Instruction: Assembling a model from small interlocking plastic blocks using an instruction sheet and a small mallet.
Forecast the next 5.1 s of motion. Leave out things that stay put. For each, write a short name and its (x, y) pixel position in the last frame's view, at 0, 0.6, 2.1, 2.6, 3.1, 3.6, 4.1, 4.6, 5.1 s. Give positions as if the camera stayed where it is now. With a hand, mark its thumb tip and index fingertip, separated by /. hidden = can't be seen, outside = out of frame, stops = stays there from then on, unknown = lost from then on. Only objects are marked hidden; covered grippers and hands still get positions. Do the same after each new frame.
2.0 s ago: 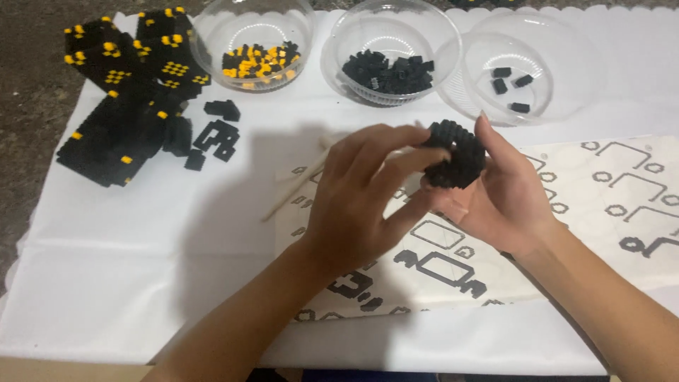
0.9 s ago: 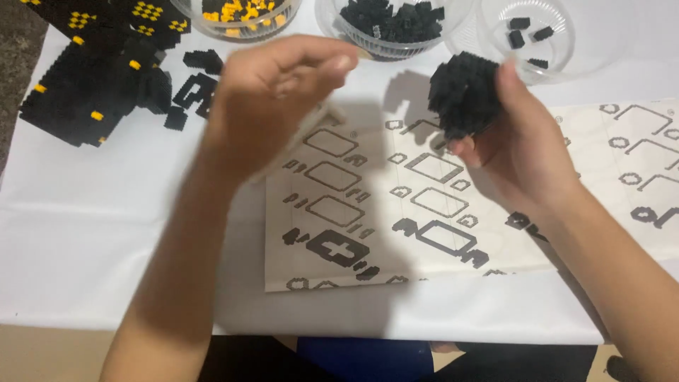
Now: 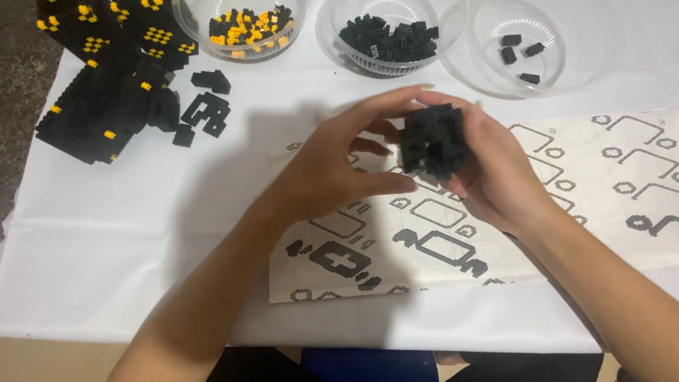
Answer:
black block assembly: (433, 141) (421, 133) (430, 138) (430, 142) (421, 153) (447, 147) (441, 161) (432, 139) (430, 124)
left hand: (413, 190)/(419, 96) (405, 164)/(407, 88) (406, 154)/(421, 117) (399, 151)/(428, 115) (405, 172)/(410, 138) (442, 184)/(435, 159) (426, 159)/(425, 119) (421, 142)/(412, 87) (430, 152)/(394, 67)
right hand: (472, 108)/(417, 102) (441, 122)/(407, 130) (442, 152)/(448, 112) (445, 155)/(447, 127) (436, 163)/(438, 131) (445, 158)/(460, 134) (450, 169)/(449, 83) (448, 173)/(440, 108) (435, 163)/(455, 96)

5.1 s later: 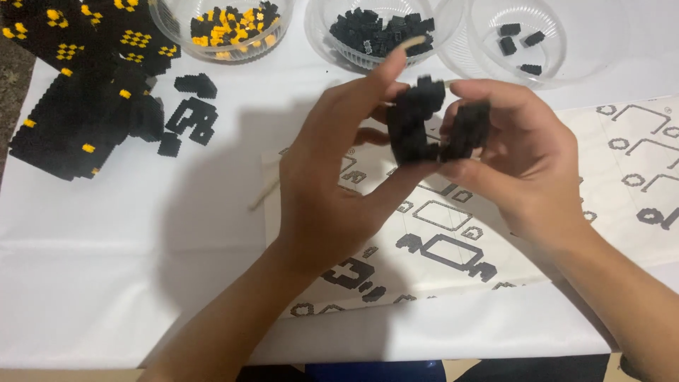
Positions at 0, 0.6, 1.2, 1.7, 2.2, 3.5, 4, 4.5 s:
black block assembly: (435, 125) (432, 119) (435, 124) (419, 124) (430, 119) (393, 138) (267, 88) (273, 86)
left hand: (436, 157)/(396, 66) (428, 167)/(396, 71) (434, 174)/(402, 72) (403, 144)/(385, 79) (414, 146)/(396, 87) (363, 134)/(384, 71) (246, 110)/(240, 63) (257, 100)/(242, 65)
right hand: (439, 166)/(459, 93) (470, 145)/(439, 111) (461, 145)/(448, 146) (445, 147)/(435, 102) (433, 169)/(429, 150) (418, 133)/(390, 166) (259, 44)/(278, 77) (279, 43)/(285, 56)

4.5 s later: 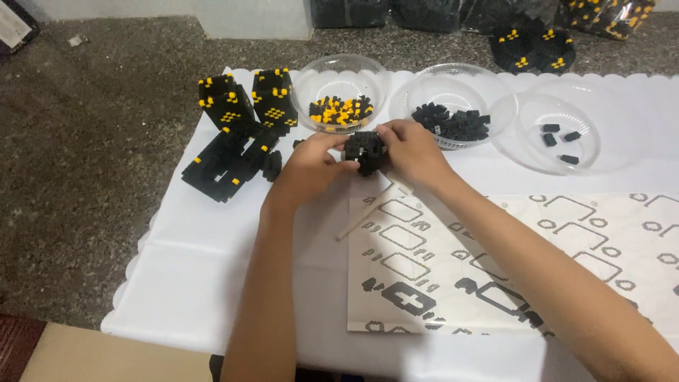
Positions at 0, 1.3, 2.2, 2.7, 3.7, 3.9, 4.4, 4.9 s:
black block assembly: (365, 152) (512, 165) (515, 160) stops
small wooden mallet: (368, 209) (368, 209) (368, 209) (400, 182) (355, 189) stops
small black brick: (548, 140) (548, 140) (548, 140) (548, 140) (548, 140) (548, 140) (548, 140) (569, 132)
left hand: (363, 162)/(352, 136) (391, 163)/(390, 148) (339, 106)/(341, 100) (411, 197)/(411, 157) (443, 178)/(445, 172) (466, 196)/(437, 204) (475, 200)/(449, 209) (585, 116)/(601, 117)
right hand: (380, 125)/(378, 133) (512, 190)/(537, 141) (604, 150)/(604, 144) (579, 158)/(577, 158) (556, 180)/(546, 176) (546, 190)/(538, 183) (548, 188)/(541, 181) (647, 137)/(641, 129)

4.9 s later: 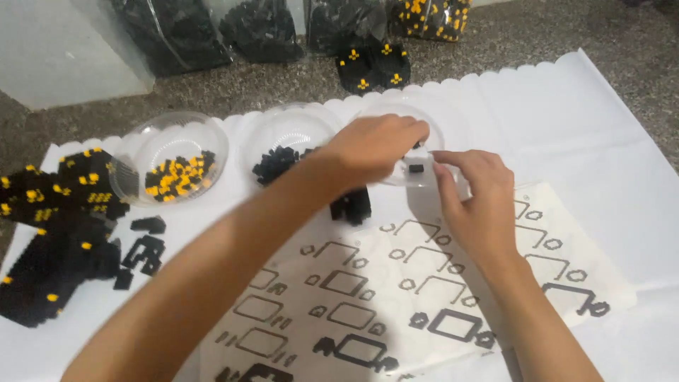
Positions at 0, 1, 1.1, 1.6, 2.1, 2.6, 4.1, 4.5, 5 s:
small black brick: (417, 144) (300, 222) (320, 239) (328, 257) (342, 236) (341, 233) (333, 246) stops
small black brick: hidden hidden hidden hidden (227, 223) (245, 235) (298, 252) stops
left hand: (398, 146)/(413, 144) (264, 245)/(261, 231) (274, 263)/(271, 245) (280, 277)/(285, 262) (231, 235)/(234, 221) (253, 244)/(256, 228) (283, 262)/(274, 245) stops
right hand: (441, 164)/(435, 157) (307, 256)/(301, 242) (296, 268)/(290, 258) (306, 280)/(309, 266) (324, 262)/(308, 241) (326, 246)/(315, 223) (329, 258)/(329, 243) stops

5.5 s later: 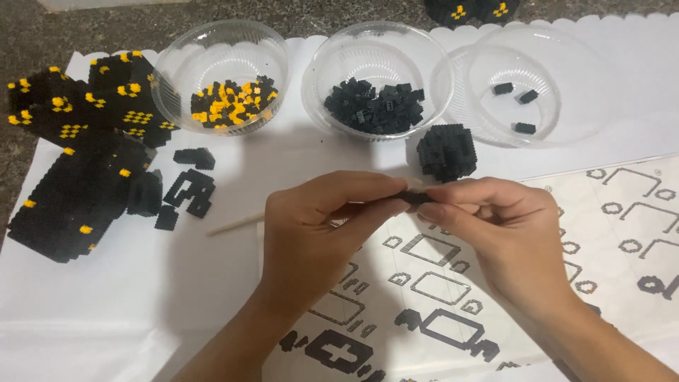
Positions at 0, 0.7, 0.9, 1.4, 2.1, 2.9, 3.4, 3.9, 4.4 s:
small wooden mallet: (247, 222) (275, 222) (296, 225) (356, 269) (301, 274) (340, 291) (329, 286) (336, 288) (336, 290)
small black brick: (420, 198) (377, 243) (376, 244) (378, 245) (345, 273) (354, 268) stops
small black brick: (407, 197) (365, 252) (364, 253) (370, 243) (331, 281) (337, 266) (342, 263) (334, 264) (335, 265)
left hand: (398, 205)/(395, 184) (222, 246)/(246, 206) (253, 255)/(269, 235) (306, 325)/(326, 272) (266, 328)/(274, 277) (293, 368)/(312, 293) (296, 369)/(308, 303) (294, 364)/(315, 296) (287, 372)/(318, 299)
right hand: (429, 214)/(434, 195) (385, 250)/(379, 231) (389, 244)/(378, 229) (393, 247)/(380, 214) (353, 291)/(338, 256) (374, 268)/(379, 261) stops

